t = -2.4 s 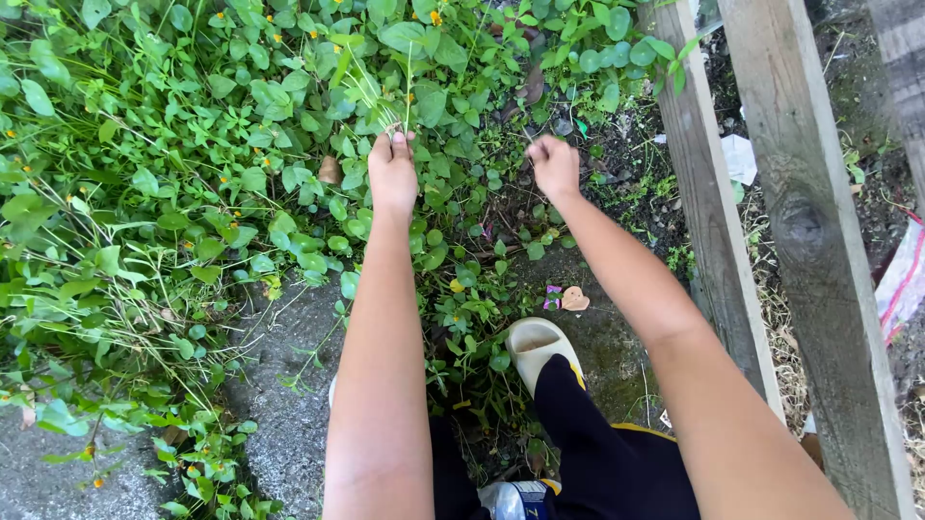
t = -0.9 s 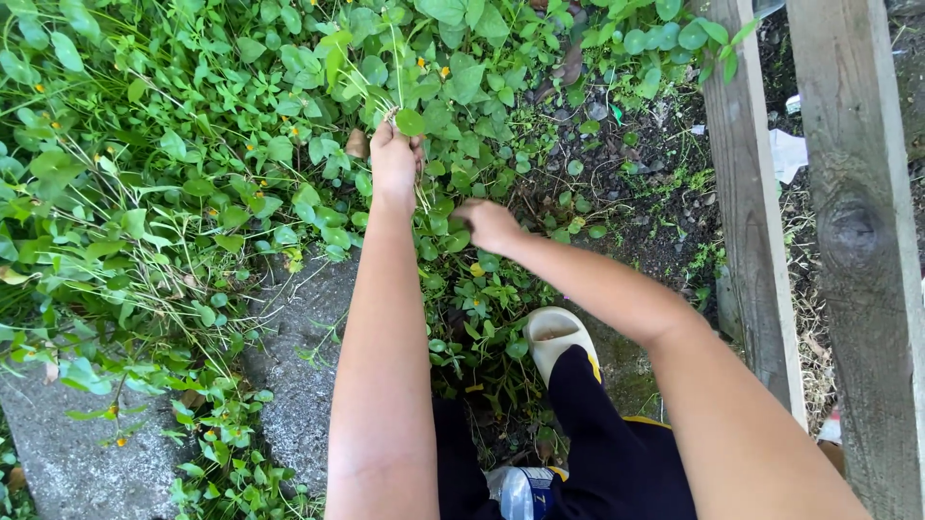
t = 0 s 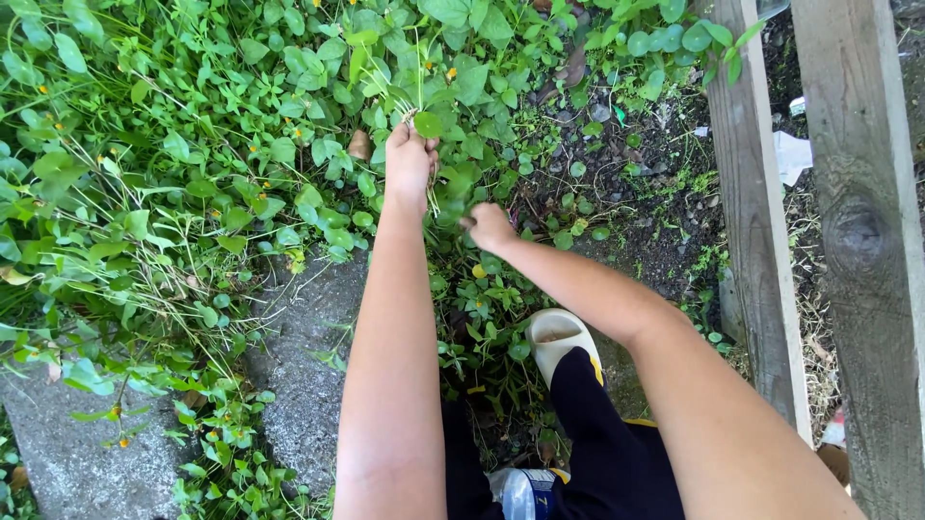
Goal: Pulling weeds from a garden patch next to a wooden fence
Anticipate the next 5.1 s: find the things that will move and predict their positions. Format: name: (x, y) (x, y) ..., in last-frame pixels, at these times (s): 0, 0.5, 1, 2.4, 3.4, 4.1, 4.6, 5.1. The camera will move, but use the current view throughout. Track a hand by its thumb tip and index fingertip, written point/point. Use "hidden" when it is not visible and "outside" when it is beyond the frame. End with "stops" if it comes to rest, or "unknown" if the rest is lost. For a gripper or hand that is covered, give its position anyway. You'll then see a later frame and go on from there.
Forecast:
bunch of thin pale-stemmed weeds: (400, 101) (404, 98) (403, 97) (447, 86) (396, 78) (375, 66) (392, 66) (441, 75)
left hand: (412, 124)/(426, 126) (414, 123)/(430, 126) (414, 121)/(429, 123) (459, 123)/(474, 120) (403, 110)/(422, 112) (387, 98)/(403, 81) (402, 97)/(417, 83) (448, 108)/(468, 117)
right hand: (462, 225)/(469, 233) (466, 213)/(462, 214) (463, 242)/(466, 239) (482, 134)/(473, 117) (502, 148)/(497, 141) (456, 142)/(449, 139) (499, 155)/(488, 176) (517, 128)/(504, 150)

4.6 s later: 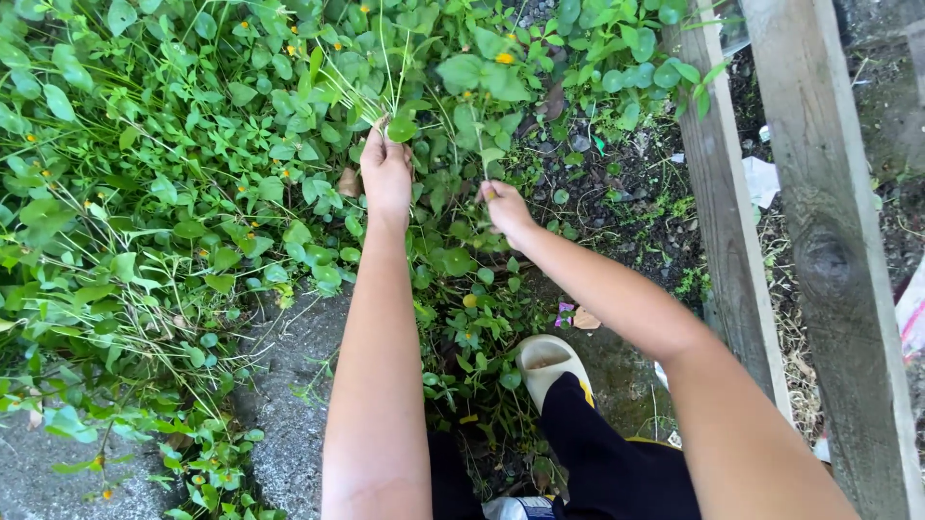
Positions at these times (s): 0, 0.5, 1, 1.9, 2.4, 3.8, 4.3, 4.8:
bunch of thin pale-stemmed weeds: (377, 104) (426, 113) (443, 131) (434, 131) (418, 139) (206, 136) (69, 274) (117, 317)
left hand: (388, 133)/(402, 120) (432, 143)/(453, 151) (457, 169)/(467, 174) (445, 168)/(456, 168) (429, 179)/(438, 179) (254, 164)/(252, 156) (155, 280)/(76, 330) (392, 144)/(337, 121)
right hand: (484, 183)/(475, 203) (500, 160)/(489, 181) (462, 151)/(459, 152) (460, 250)/(456, 254) (444, 268)/(450, 274) (355, 201)/(353, 195) (331, 222)/(321, 216) (504, 101)/(496, 100)

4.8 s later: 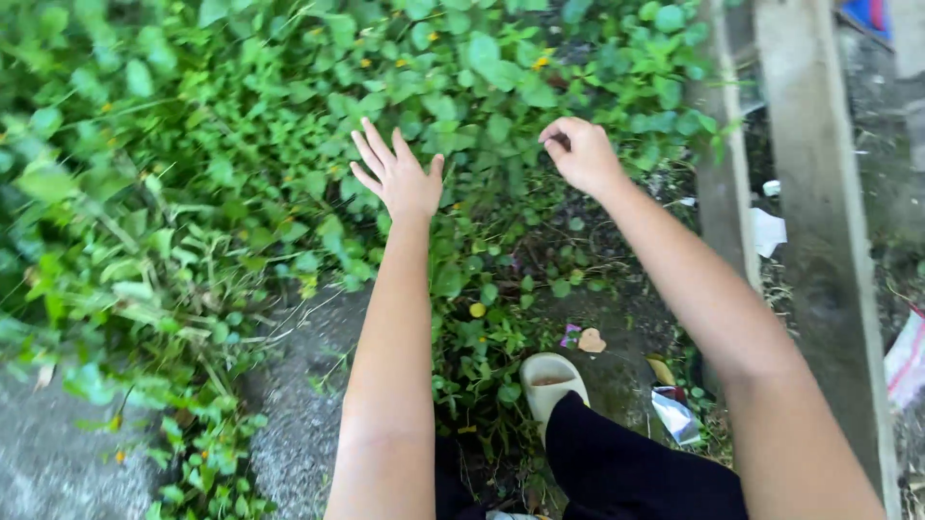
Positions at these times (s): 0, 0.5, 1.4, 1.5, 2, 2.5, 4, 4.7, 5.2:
left hand: (441, 160)/(395, 132) (497, 207)/(478, 181) (469, 204)/(457, 189) (469, 203)/(459, 188) (472, 204)/(462, 190) (465, 210)/(456, 199) (432, 160)/(447, 170) (445, 162)/(456, 172) (439, 161)/(449, 169)
right hand: (548, 139)/(541, 138) (559, 189)/(554, 189) (555, 146)/(544, 153) (552, 149)/(543, 154) (547, 159)/(539, 157) (541, 160)/(541, 156) (479, 203)/(478, 202) (471, 191)/(463, 196) (496, 186)/(486, 194)

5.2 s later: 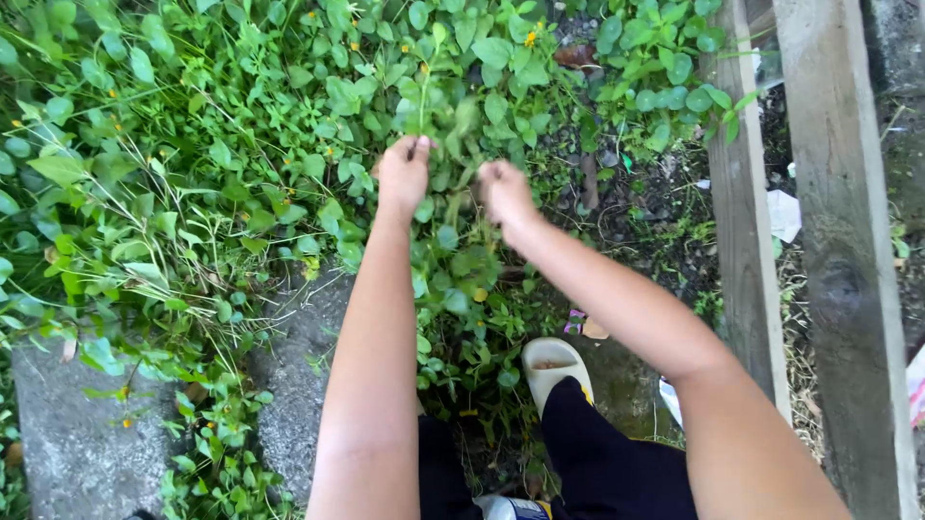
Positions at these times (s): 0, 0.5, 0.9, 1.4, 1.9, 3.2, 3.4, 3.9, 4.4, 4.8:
bunch of broad-leaved weeds: (422, 98) (495, 76) (473, 77) (410, 69) (430, 77) (466, 83) (460, 91) (471, 94) stops
left hand: (426, 143)/(438, 151) (495, 129)/(493, 127) (451, 129)/(462, 119) (406, 132)/(420, 125) (418, 137)/(430, 137) (456, 133)/(452, 121) (452, 139)/(442, 128) (459, 147)/(466, 143) (460, 146)/(473, 148) (458, 143)/(461, 139)
right hand: (487, 165)/(479, 175) (519, 118)/(511, 122) (509, 119)/(505, 117) (527, 120)/(529, 106) (480, 109)/(480, 109) (564, 145)/(553, 146) (541, 195)/(540, 192) (506, 203)/(517, 195) (516, 204)/(513, 214) (495, 190)/(498, 199)

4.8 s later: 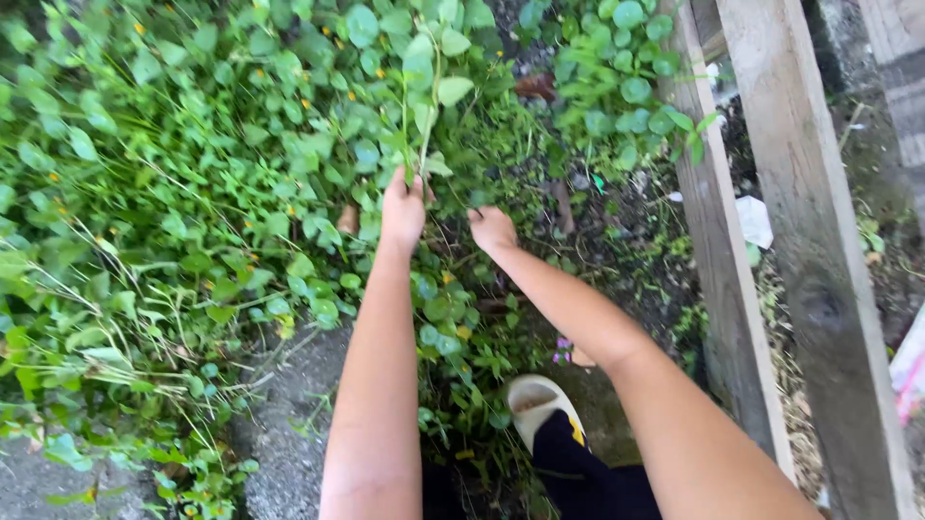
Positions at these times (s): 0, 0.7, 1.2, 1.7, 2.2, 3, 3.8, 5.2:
bunch of broad-leaved weeds: (423, 124) (436, 124) (394, 133) (397, 136) (390, 143) (397, 141) (435, 133) (405, 145)
left hand: (415, 176)/(418, 171) (428, 168)/(443, 170) (400, 174)/(412, 173) (398, 181)/(387, 171) (393, 186)/(385, 178) (398, 182)/(401, 177) (443, 183)/(425, 179) (420, 183)/(432, 196)
right hand: (462, 215)/(466, 222) (461, 210)/(453, 224) (518, 215)/(529, 185) (493, 219)/(484, 213) (484, 231)/(479, 228) (483, 224)/(486, 233) (456, 170)/(449, 172) (495, 234)/(494, 228)

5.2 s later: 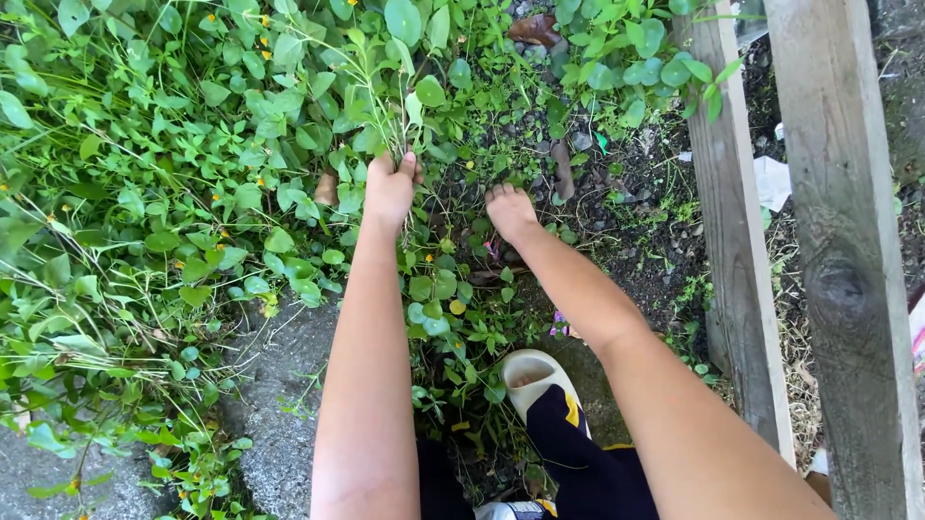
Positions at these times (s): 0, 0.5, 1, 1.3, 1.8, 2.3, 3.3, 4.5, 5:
bunch of broad-leaved weeds: (390, 110) (392, 114) (386, 113) (390, 111) (405, 108) (406, 108) (403, 106) (413, 105) (415, 106)
left hand: (410, 153)/(423, 168) (412, 156)/(426, 172) (407, 158)/(421, 173) (411, 158)/(424, 174) (425, 155)/(437, 171) (423, 156)/(434, 170) (421, 154)/(434, 171) (426, 155)/(439, 162) (442, 152)/(441, 163)
right hand: (493, 203)/(492, 197) (503, 221)/(503, 225) (509, 227)/(514, 224) (534, 183)/(522, 179) (509, 197)/(492, 179) (510, 214)/(507, 212) (503, 213)/(498, 201) (526, 211)/(525, 216) (445, 180)/(454, 157)

